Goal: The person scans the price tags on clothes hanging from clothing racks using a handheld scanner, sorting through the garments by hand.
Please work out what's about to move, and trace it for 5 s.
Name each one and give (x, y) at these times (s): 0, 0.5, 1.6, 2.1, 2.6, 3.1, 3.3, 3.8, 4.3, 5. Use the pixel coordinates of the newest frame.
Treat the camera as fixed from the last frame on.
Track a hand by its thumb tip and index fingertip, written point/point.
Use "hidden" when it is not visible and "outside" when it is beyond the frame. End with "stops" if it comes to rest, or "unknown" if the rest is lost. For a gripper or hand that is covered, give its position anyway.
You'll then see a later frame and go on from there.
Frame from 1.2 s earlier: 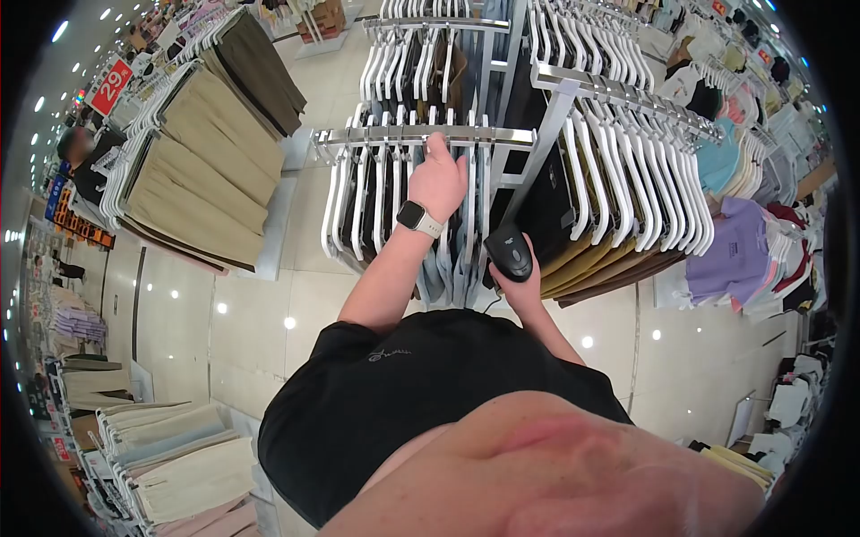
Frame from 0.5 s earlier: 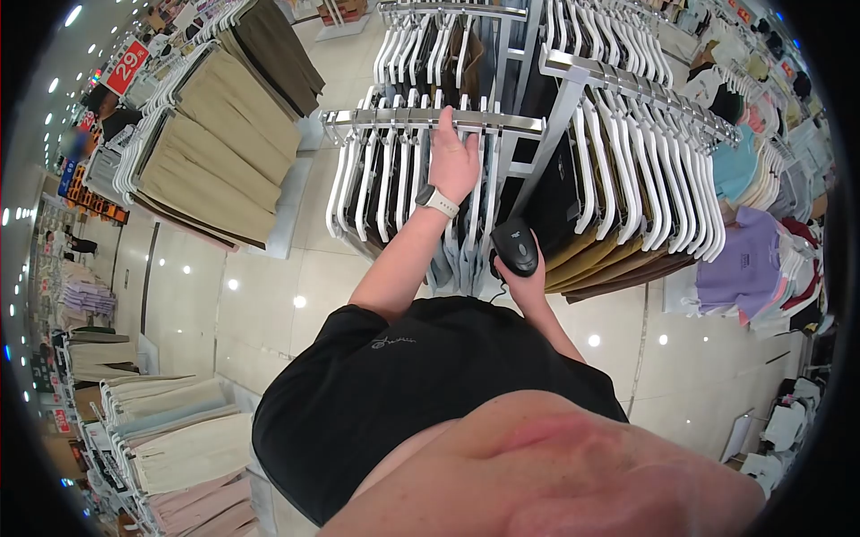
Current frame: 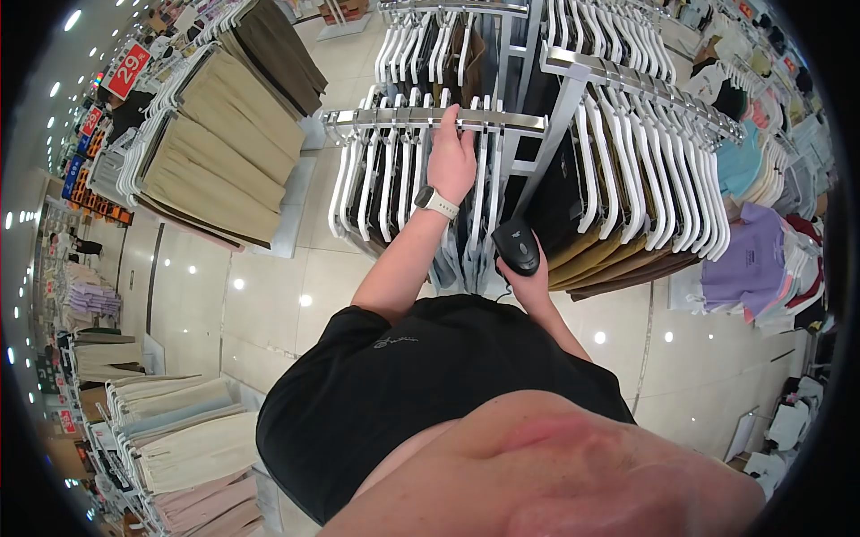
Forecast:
black handheld barcode scanner: (516, 246) (521, 247) (516, 241) (466, 127) (455, 123) (454, 139) (453, 138) (465, 129) (460, 129) (459, 119)
light blue jeans on white hanger: (465, 235) (466, 236) (475, 237) (478, 239) (479, 239) (480, 241) (482, 241) (480, 244) (463, 240) (462, 237)
left hand: (469, 133)/(453, 109) (458, 136)/(448, 108) (463, 179)/(452, 140) (476, 181)/(453, 138) (467, 191)/(452, 139) (469, 186)/(456, 143) (468, 182)/(469, 153) (466, 180)/(471, 158) (461, 174)/(465, 151) (457, 173)/(463, 154)
right hand: (497, 261)/(521, 227) (500, 266)/(518, 240) (496, 256)/(503, 239) (447, 147)/(450, 129) (446, 143)/(447, 125) (443, 163)/(452, 122) (442, 162)/(449, 124) (451, 149)/(452, 131) (451, 153)/(448, 141) (448, 141)/(450, 125)

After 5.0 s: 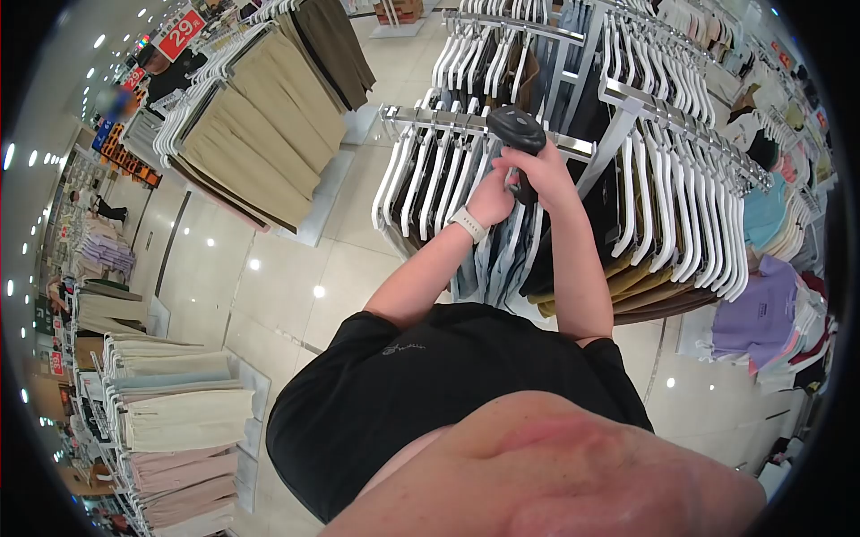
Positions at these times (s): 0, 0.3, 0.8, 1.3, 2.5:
black handheld barcode scanner: (517, 133) (547, 170) (534, 273) (557, 266) (469, 362)
light blue jeans on white hanger: (494, 250) (497, 250) (486, 244) (485, 228) (485, 228)
left hand: (504, 185)/(512, 168) (507, 191)/(512, 153) (502, 192)/(505, 159) (515, 291)/(524, 255) (454, 395)/(450, 384)
right hand: (505, 152)/(508, 137) (528, 191)/(528, 173) (523, 305)/(527, 252) (543, 305)/(533, 286) (535, 465)/(537, 460)

